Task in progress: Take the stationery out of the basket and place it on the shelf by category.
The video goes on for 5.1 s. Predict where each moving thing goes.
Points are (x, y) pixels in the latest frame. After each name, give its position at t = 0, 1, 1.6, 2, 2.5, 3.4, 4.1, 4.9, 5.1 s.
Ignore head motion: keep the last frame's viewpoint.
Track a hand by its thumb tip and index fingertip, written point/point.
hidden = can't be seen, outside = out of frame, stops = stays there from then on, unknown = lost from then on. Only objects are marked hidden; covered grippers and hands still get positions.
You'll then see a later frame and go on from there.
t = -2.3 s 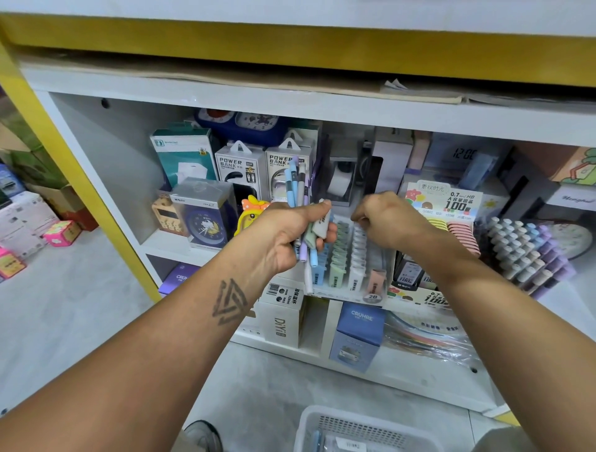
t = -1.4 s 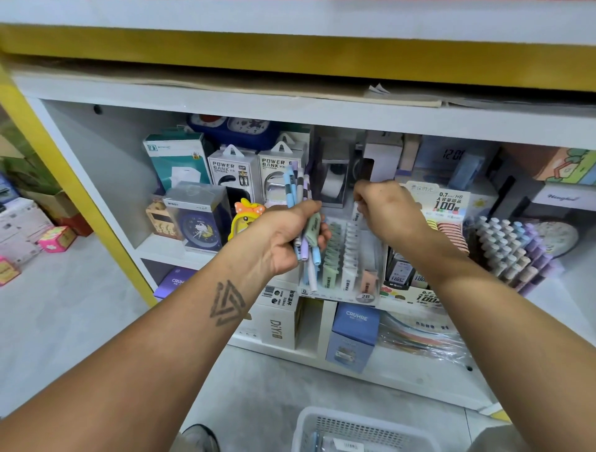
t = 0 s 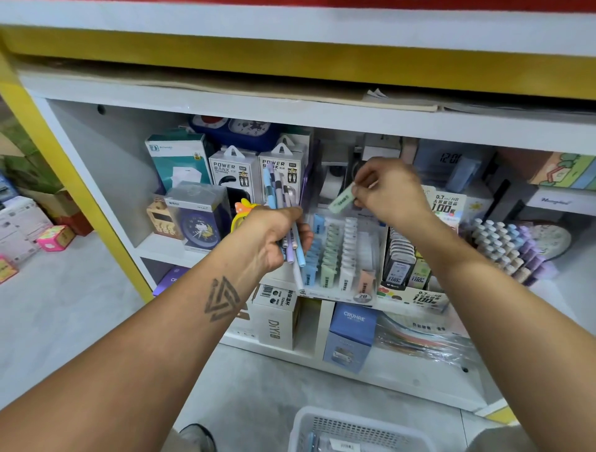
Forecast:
bunch of pastel pens: (282, 212) (295, 213) (347, 222) (416, 252) (468, 256) (483, 258) (461, 254) (487, 265) (494, 267)
light blue pen: hidden (308, 233) (359, 251) (515, 261) (542, 270) hidden hidden hidden hidden
purple pen: hidden hidden (344, 245) (412, 274) (463, 277) (478, 280) (459, 279) (489, 289) (493, 290)
purple pen: hidden hidden hidden (427, 220) (473, 226) (491, 224) (470, 227) (504, 236) (514, 236)
left hand: (303, 211)/(307, 219) (319, 214)/(322, 220) (380, 229)/(385, 241) (454, 260)/(449, 268) (500, 261)/(501, 270) (521, 266)/(518, 273) (503, 262)/(490, 264) (540, 279)/(523, 281) (546, 270)/(528, 284)
right hand: (355, 190)/(355, 189) (350, 220)/(339, 220) (379, 209)/(375, 207) (544, 215)/(553, 210) (549, 252)/(560, 250) (538, 230)/(523, 230) (551, 266)/(545, 258) (540, 249)/(537, 257) (535, 246)/(530, 241)

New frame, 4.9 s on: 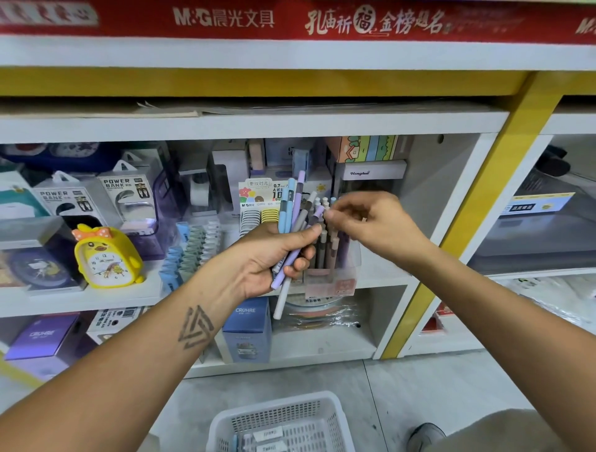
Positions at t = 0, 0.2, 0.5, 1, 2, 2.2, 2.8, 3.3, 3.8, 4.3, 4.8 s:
bunch of pastel pens: (291, 233) (294, 234) (294, 229) (289, 232) (302, 235) (305, 242) (284, 234) (286, 235) (295, 235) (278, 234) (265, 229)
purple pen: (295, 252) (296, 252) (306, 244) (350, 242) hidden hidden hidden hidden hidden hidden hidden
purple pen: (296, 207) (301, 206) (299, 206) (294, 209) (317, 215) (325, 223) (355, 241) (350, 250) hidden hidden hidden
light gray pen: hidden hidden hidden hidden hidden hidden hidden hidden (308, 235) (314, 223) (318, 246)
light gray pen: hidden hidden hidden hidden hidden hidden hidden hidden hidden (273, 277) (279, 260)
left hand: (324, 234)/(319, 239) (324, 226)/(320, 240) (320, 220)/(322, 239) (314, 226)/(316, 239) (334, 243)/(333, 247) (337, 253)/(336, 254) (314, 234)/(319, 242) (317, 234)/(323, 244) (324, 244)/(334, 247) (299, 215)/(311, 239) (286, 225)/(297, 229)
right hand: (326, 211)/(331, 218) (323, 210)/(324, 207) (333, 207)/(332, 203) (354, 214)/(348, 214) (345, 195)/(343, 204) (341, 191)/(337, 190) (355, 227)/(354, 225) (352, 229)/(353, 232) (335, 203)/(331, 204) (349, 187)/(344, 180) (320, 226)/(318, 223)

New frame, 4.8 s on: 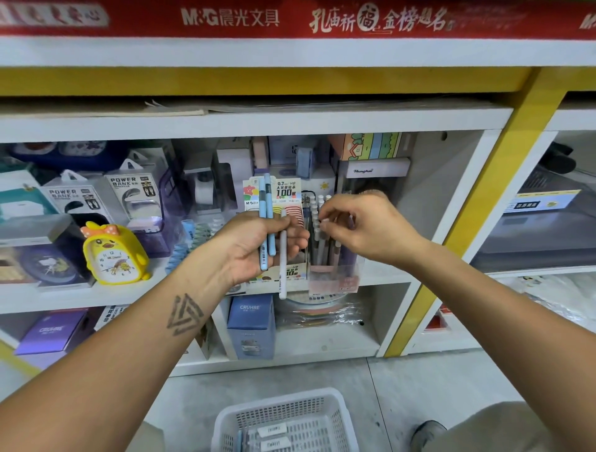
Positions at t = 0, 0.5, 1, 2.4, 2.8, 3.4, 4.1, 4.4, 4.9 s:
bunch of pastel pens: (269, 226) (273, 227) (275, 214) (282, 223) (282, 223) (282, 222) hidden hidden hidden
light gray pen: (283, 256) (284, 259) (329, 219) (328, 246) (329, 248) (327, 247) hidden hidden hidden
light blue pen: (270, 216) (276, 215) (280, 208) (292, 215) (293, 216) (294, 214) (333, 220) (345, 212) (344, 236)
light blue pen: (263, 226) (263, 225) (269, 220) (275, 226) (276, 226) (276, 225) (295, 226) (287, 224) (296, 228)
left hand: (290, 222)/(301, 226) (300, 226)/(306, 229) (299, 217)/(311, 220) (298, 218)/(309, 224) (297, 218)/(312, 224) (297, 219)/(314, 224) (316, 217)/(332, 223) (308, 208)/(317, 218) (306, 214)/(321, 224)
right hand: (324, 223)/(322, 220) (314, 218)/(310, 216) (354, 173)/(345, 176) (324, 226)/(324, 224) (329, 228)/(329, 227) (322, 230)/(325, 227) (359, 174)/(354, 168) (348, 195)/(353, 188) (341, 219)/(347, 218)

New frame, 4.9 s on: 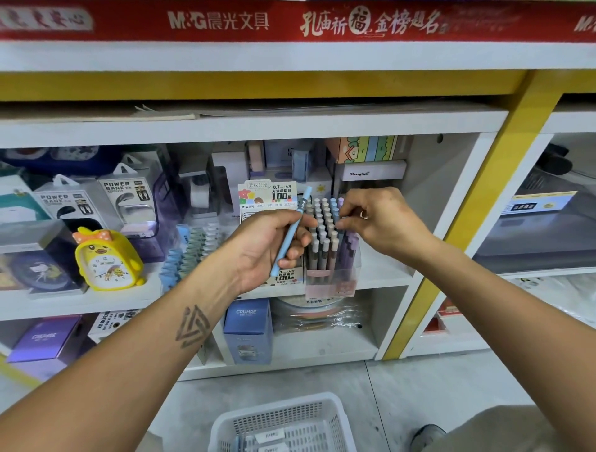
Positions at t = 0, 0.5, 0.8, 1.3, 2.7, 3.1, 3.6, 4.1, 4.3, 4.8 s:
light blue pen: (291, 233) (313, 235) (348, 229) (339, 246) hidden hidden hidden hidden hidden hidden
white plastic basket: (281, 427) (281, 427) (281, 427) (281, 427) (281, 427) (281, 427) (281, 427) (281, 427) (281, 427) outside
left hand: (301, 218)/(317, 229) (318, 226)/(335, 232) (309, 219)/(322, 206) (316, 244)/(329, 218) outside outside/(247, 448) (259, 437)/(263, 448) outside outside outside
right hand: (336, 223)/(342, 222) (338, 187)/(331, 183) (356, 184)/(356, 180) (334, 226)/(338, 226) outside/(277, 432) outside/(275, 442) outside outside outside outside

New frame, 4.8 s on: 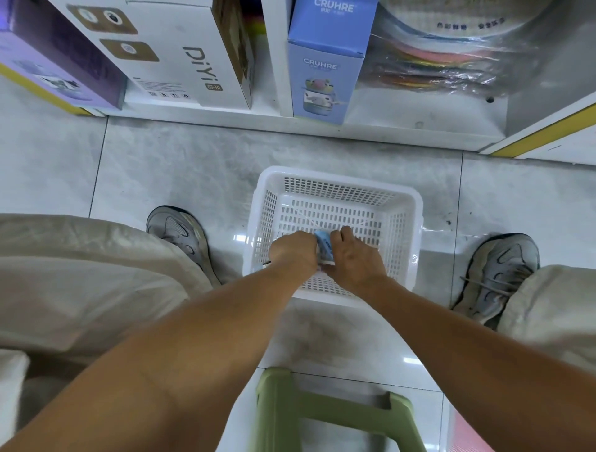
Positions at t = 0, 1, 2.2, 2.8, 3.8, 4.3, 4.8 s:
white plastic basket: (333, 237) (334, 201) stops
white eraser: hidden (331, 244) outside hidden hidden outside outside
blue eraser: (323, 243) (352, 214) outside hidden hidden hidden hidden
left hand: (300, 257)/(303, 251) (319, 248)/(308, 240) outside unknown
right hand: (325, 263)/(335, 238) (349, 232)/(356, 238) outside unknown

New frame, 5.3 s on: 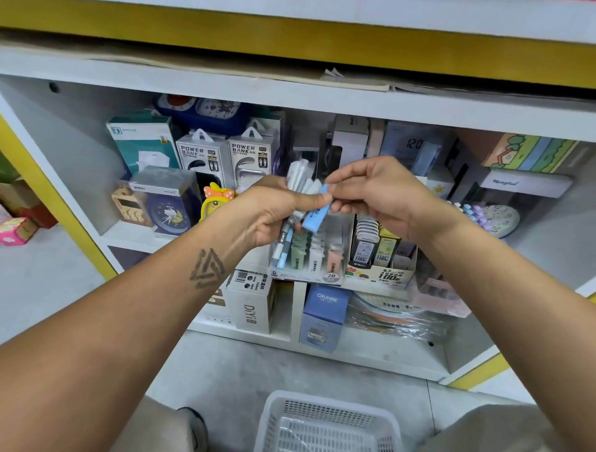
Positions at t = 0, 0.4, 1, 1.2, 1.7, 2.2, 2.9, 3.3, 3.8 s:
blue eraser: (318, 209) (308, 199) (284, 195) (286, 214) (285, 213) hidden hidden hidden hidden
white eraser: hidden (263, 191) (250, 199) (253, 202) (256, 202) (265, 199) (310, 191) (332, 204) (336, 232)
bunch of white and blue pens: (290, 214) (254, 207) (232, 211) (232, 215) (231, 215) (240, 211) (269, 208) (281, 216) (291, 219)
left hand: (332, 201)/(321, 200) (275, 181)/(275, 189) (256, 190)/(255, 188) (261, 194)/(259, 194) (266, 195)/(259, 197) (271, 189)/(257, 189) (294, 179)/(291, 185) (307, 197)/(303, 199) (304, 199)/(310, 204)
right hand: (331, 191)/(329, 186) (325, 187)/(321, 180) (295, 188)/(291, 181) (294, 213)/(289, 210) (293, 211)/(289, 212) (283, 197)/(277, 189) (325, 202)/(321, 195) (341, 198)/(337, 184) (340, 225)/(326, 225)

